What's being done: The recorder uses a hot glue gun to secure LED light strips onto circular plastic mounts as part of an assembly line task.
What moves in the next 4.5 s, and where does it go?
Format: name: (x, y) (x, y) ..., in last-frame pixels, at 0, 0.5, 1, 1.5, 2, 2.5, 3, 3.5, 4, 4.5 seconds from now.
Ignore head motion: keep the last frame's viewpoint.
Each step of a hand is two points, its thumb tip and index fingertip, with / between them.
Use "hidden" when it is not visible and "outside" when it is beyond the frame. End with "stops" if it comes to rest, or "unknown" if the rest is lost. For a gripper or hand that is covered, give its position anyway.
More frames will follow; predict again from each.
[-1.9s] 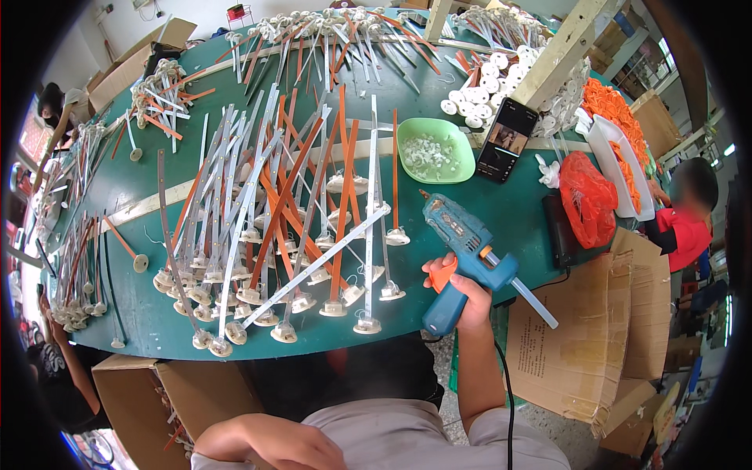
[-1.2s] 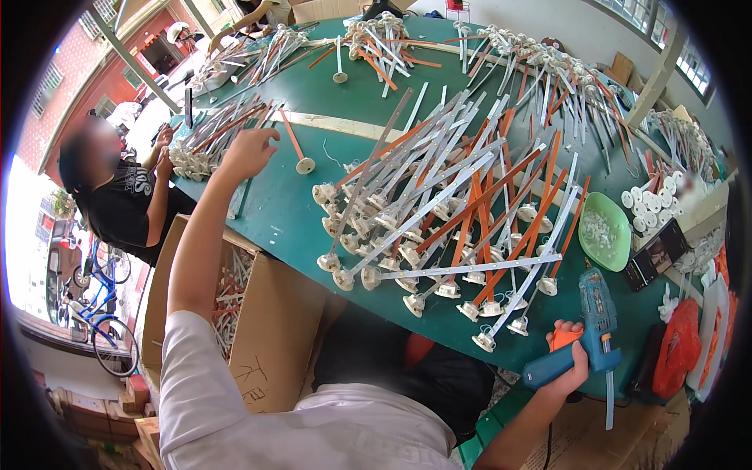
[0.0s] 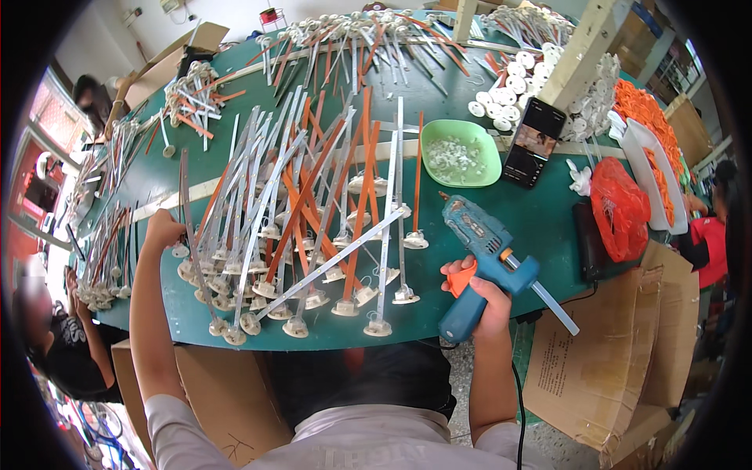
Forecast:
blue hot glue gun: (486, 249) (483, 250) (487, 258) (480, 251) (486, 252) (489, 252) (508, 287) (409, 383) (415, 380) (404, 386)
orange-backed LED strip with round white mount: (168, 228) (129, 194) (549, 135) (488, 378) (236, 317) (226, 331) (229, 311) (233, 342) (272, 407) (288, 418)
left hand: (181, 228)/(175, 235) (135, 205)/(136, 208) (502, 181)/(495, 178) (331, 314)/(338, 302) (289, 342)/(287, 328) (301, 341)/(306, 335) (301, 335)/(302, 328) (303, 330)/(298, 322) (308, 373)/(307, 363) (312, 386)/(314, 376)
right hand: (475, 281)/(466, 262) (467, 284)/(459, 262) (465, 277)/(459, 258) (465, 284)/(459, 263) (468, 279)/(464, 259) (473, 280)/(468, 259) (484, 324)/(480, 295) (404, 426)/(392, 402) (407, 420)/(394, 394) (396, 422)/(385, 405)

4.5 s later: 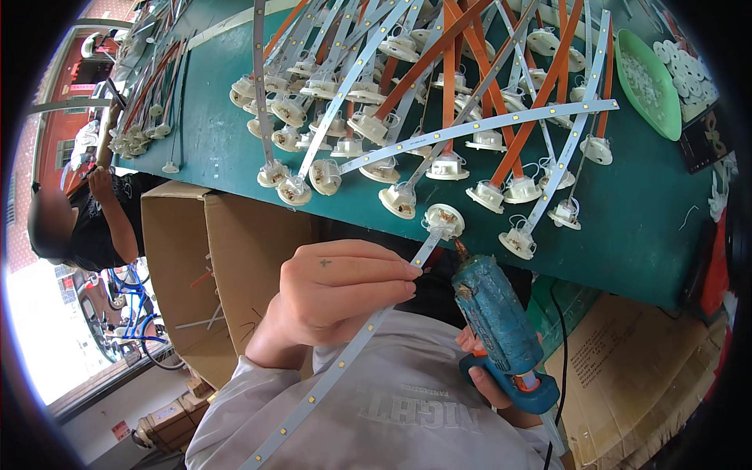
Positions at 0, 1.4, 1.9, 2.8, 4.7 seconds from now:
blue hot glue gun: (498, 325) (495, 328) (492, 331) (480, 327) (459, 335)
orange-backed LED strip with round white mount: (350, 350) (334, 337) (298, 338) (303, 345) (328, 359)
left hand: (394, 297)/(405, 287) (399, 283)/(415, 276) (373, 262)/(392, 265) (377, 266)/(397, 267) (381, 274)/(402, 273)
right hand: (467, 365)/(468, 342) (467, 363)/(474, 351) (464, 366)/(473, 358) (455, 363)/(467, 348) (444, 372)/(458, 357)

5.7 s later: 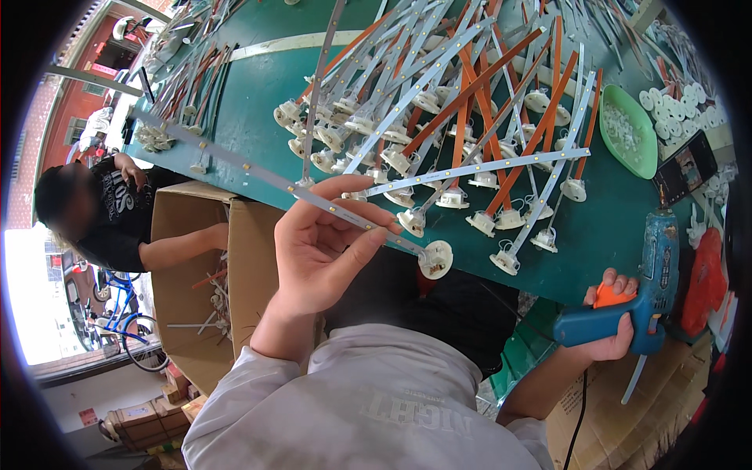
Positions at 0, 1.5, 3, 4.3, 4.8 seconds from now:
blue hot glue gun: (649, 294) (634, 250) hidden (650, 246) (651, 244)
orange-backed LED strip with round white mount: (317, 82) (317, 82) (393, 104) (357, 83) (360, 81)
left hand: (379, 232)/(361, 175) (260, 95)/(258, 84) (369, 222)/(353, 196) (344, 241)/(320, 206) (334, 219)/(322, 199)
right hand: (620, 322)/(624, 287) (621, 281)/(615, 253) unknown

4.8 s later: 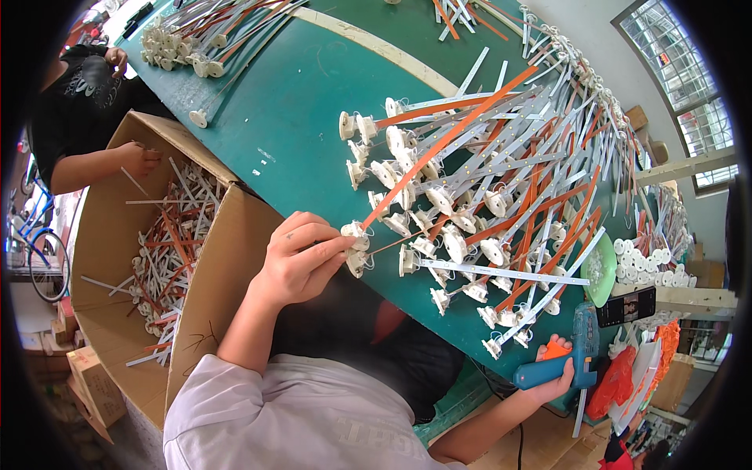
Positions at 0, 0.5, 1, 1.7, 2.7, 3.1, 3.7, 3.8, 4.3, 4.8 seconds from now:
blue hot glue gun: (583, 349) (583, 349) (583, 347) (584, 349) (577, 347) (573, 340) (573, 346) (574, 357) (438, 383) (394, 371)
orange-backed LED strip with round white mount: (240, 67) (240, 67) (240, 67) (240, 67) (240, 67) (256, 48) (235, 4) (209, 38) (277, 259) (302, 300)
orange-backed LED strip with round white mount: (444, 142) (453, 137) (438, 132) (470, 157) (492, 149) stops
left hand: (349, 261)/(353, 240) (354, 255)/(355, 233) (360, 260)/(368, 253) (365, 259)/(364, 237) (298, 147)/(296, 133) (237, 70)/(238, 61) (256, 78)/(253, 73) (313, 141)/(311, 128) (379, 291)/(384, 285) (389, 294)/(403, 289)
right hand: (569, 361)/(566, 345) (570, 360)/(566, 345) (570, 360)/(567, 345) (573, 362)/(570, 344) (564, 355)/(562, 339) (561, 347)/(558, 332) (557, 353)/(557, 337) (553, 362)/(558, 345) (413, 420)/(423, 400) (372, 401)/(386, 391)

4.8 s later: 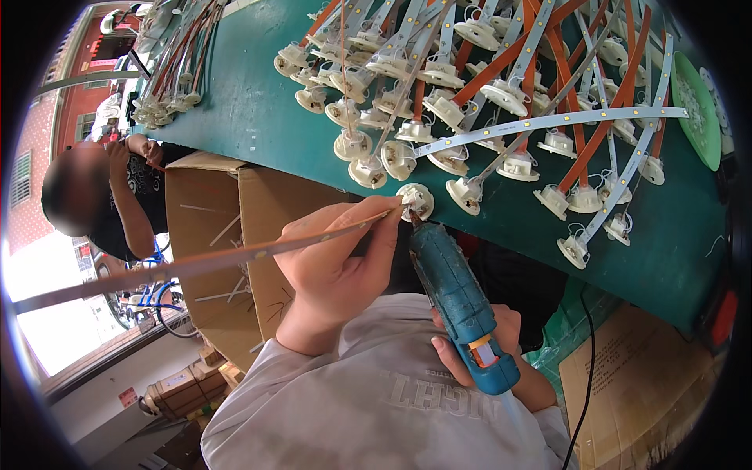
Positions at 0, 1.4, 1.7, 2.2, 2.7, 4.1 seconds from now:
blue hot glue gun: (458, 300) (465, 299) (460, 300) (466, 303) (470, 316) (478, 301)
orange-backed LED strip with round white mount: (253, 251) (273, 206) (271, 205) (273, 203) (243, 184) (297, 297)
left hand: (390, 209)/(393, 198) (396, 203)/(395, 192) (395, 203)/(397, 193) (396, 204)/(397, 195) (387, 214)/(383, 205) (397, 211)/(410, 198)
right hand: (435, 341)/(447, 327) (438, 337)/(451, 331) (435, 338)/(449, 333) (443, 337)/(451, 329) (444, 353)/(455, 337) (446, 340)/(465, 335)

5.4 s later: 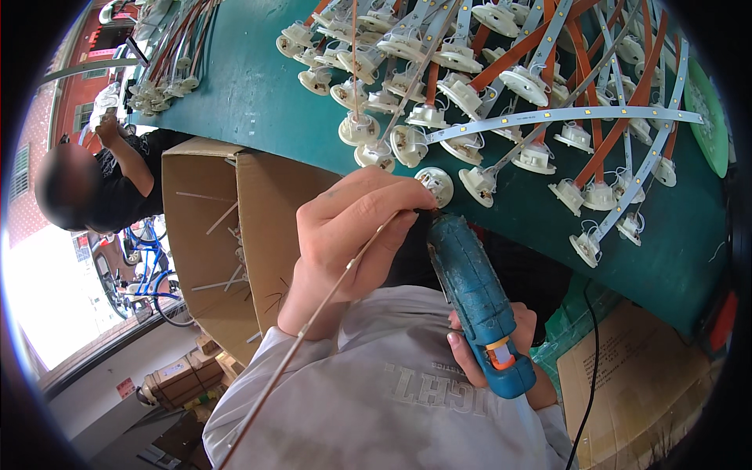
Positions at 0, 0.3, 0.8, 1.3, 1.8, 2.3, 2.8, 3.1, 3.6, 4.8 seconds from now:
blue hot glue gun: (475, 297) (479, 296) (478, 298) (477, 297) (465, 301) (686, 335) (707, 279) (707, 277) (706, 275) (704, 268)
orange-backed LED strip with round white mount: hidden hidden (322, 310) (322, 310) (308, 309) (163, 139) outside outside outside hidden
right hand: (449, 336)/(462, 329) (450, 334)/(464, 329) (447, 336)/(464, 331) (449, 336)/(463, 329) (449, 334)/(463, 323) (631, 361)/(655, 319) (696, 288)/(698, 267) (696, 285)/(696, 262) (696, 278)/(696, 258) (700, 260)/(698, 235)

